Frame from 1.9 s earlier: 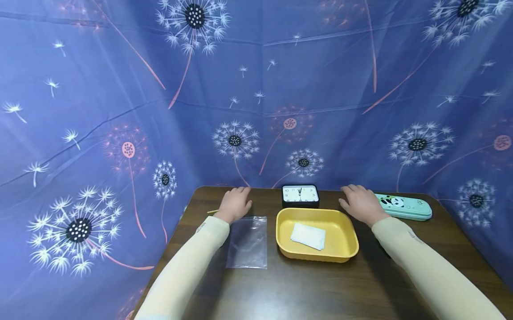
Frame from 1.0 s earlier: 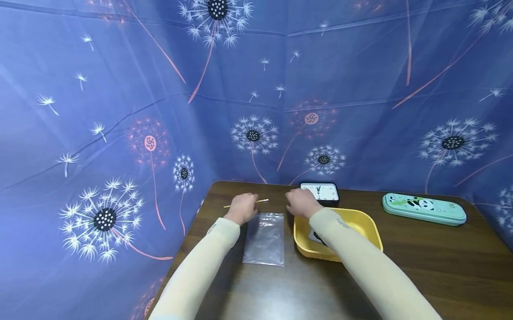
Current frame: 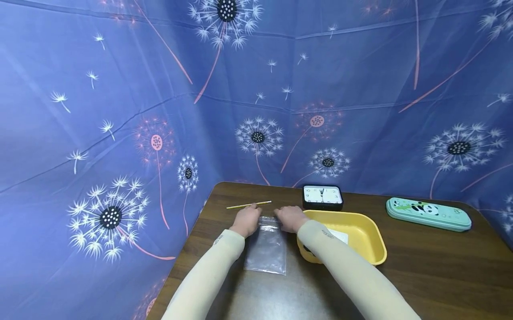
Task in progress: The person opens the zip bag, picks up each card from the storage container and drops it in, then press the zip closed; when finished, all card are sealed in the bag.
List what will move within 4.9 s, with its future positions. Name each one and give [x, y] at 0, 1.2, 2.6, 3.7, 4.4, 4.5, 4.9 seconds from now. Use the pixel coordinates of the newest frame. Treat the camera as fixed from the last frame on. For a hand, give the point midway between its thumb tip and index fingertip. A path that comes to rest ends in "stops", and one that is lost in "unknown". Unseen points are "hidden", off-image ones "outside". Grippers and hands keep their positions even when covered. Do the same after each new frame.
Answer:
clear plastic zip bag: [267, 245] [284, 207] [276, 217] [283, 224] stops
left hand: [263, 219] [277, 193] [274, 213] [286, 223] [286, 225] [286, 226] [277, 227]
right hand: [286, 225] [299, 206] [292, 231] [285, 222] [289, 226] [289, 227] [300, 223]

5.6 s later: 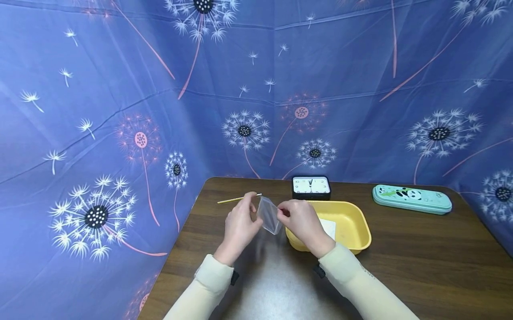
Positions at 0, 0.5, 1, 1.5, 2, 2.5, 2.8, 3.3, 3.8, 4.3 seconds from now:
left hand: [261, 208] [262, 208] [261, 207] [257, 212] [255, 216] [266, 217] stops
right hand: [285, 213] [281, 214] [282, 217] [293, 222] [292, 220] [290, 216] [294, 218] [309, 211] [329, 209] [319, 224]

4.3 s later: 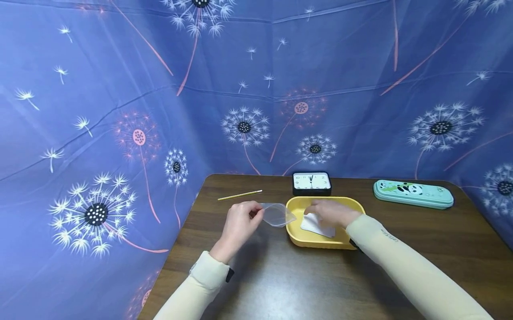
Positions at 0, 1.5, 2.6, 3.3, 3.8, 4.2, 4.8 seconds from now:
white card: [317, 226] [323, 227] [329, 222] [319, 206] [299, 196] [283, 207] [278, 209]
right hand: [319, 220] [330, 223] [338, 208] [335, 206] [322, 199] [307, 209] [295, 211]

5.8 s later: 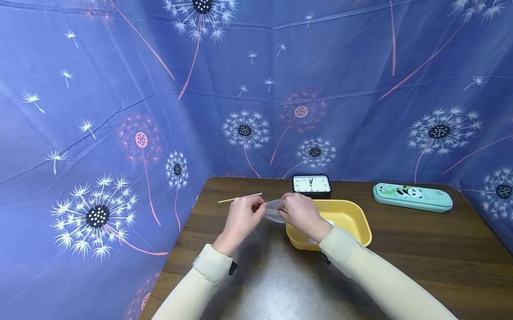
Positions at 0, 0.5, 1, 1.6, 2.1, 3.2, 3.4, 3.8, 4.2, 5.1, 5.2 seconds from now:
white card: [321, 234] [321, 234] [321, 234] [321, 234] [321, 234] [324, 226] [326, 223] [327, 221] [325, 222] [288, 197] [281, 197]
right hand: [283, 212] [284, 212] [288, 208] [319, 209] [330, 221] [332, 222] [334, 217] [336, 212] [335, 216] [317, 199] [314, 201]

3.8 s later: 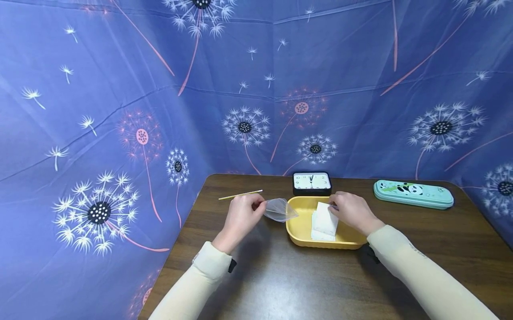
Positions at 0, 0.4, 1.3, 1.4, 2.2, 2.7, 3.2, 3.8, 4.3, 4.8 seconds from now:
white card: [325, 219] [324, 219] [291, 196] [285, 197] [275, 207] [273, 207] [272, 209] [274, 211] hidden hidden
right hand: [336, 209] [335, 213] [316, 196] [313, 198] [296, 211] [286, 210] [283, 212] [288, 211] [310, 206] [328, 215]

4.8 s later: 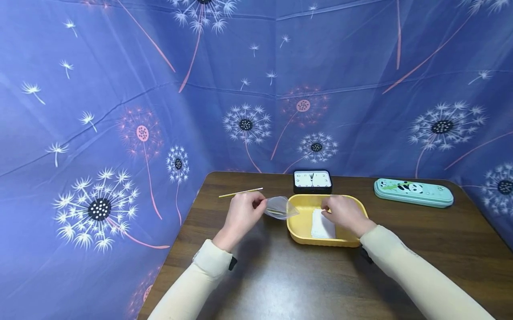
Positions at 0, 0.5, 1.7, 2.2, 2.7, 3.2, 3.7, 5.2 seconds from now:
white card: [323, 226] [323, 223] [320, 220] [309, 206] [288, 197] [278, 206] stops
right hand: [329, 213] [332, 226] [333, 213] [329, 202] [318, 201] [301, 211] [291, 208] [285, 210]

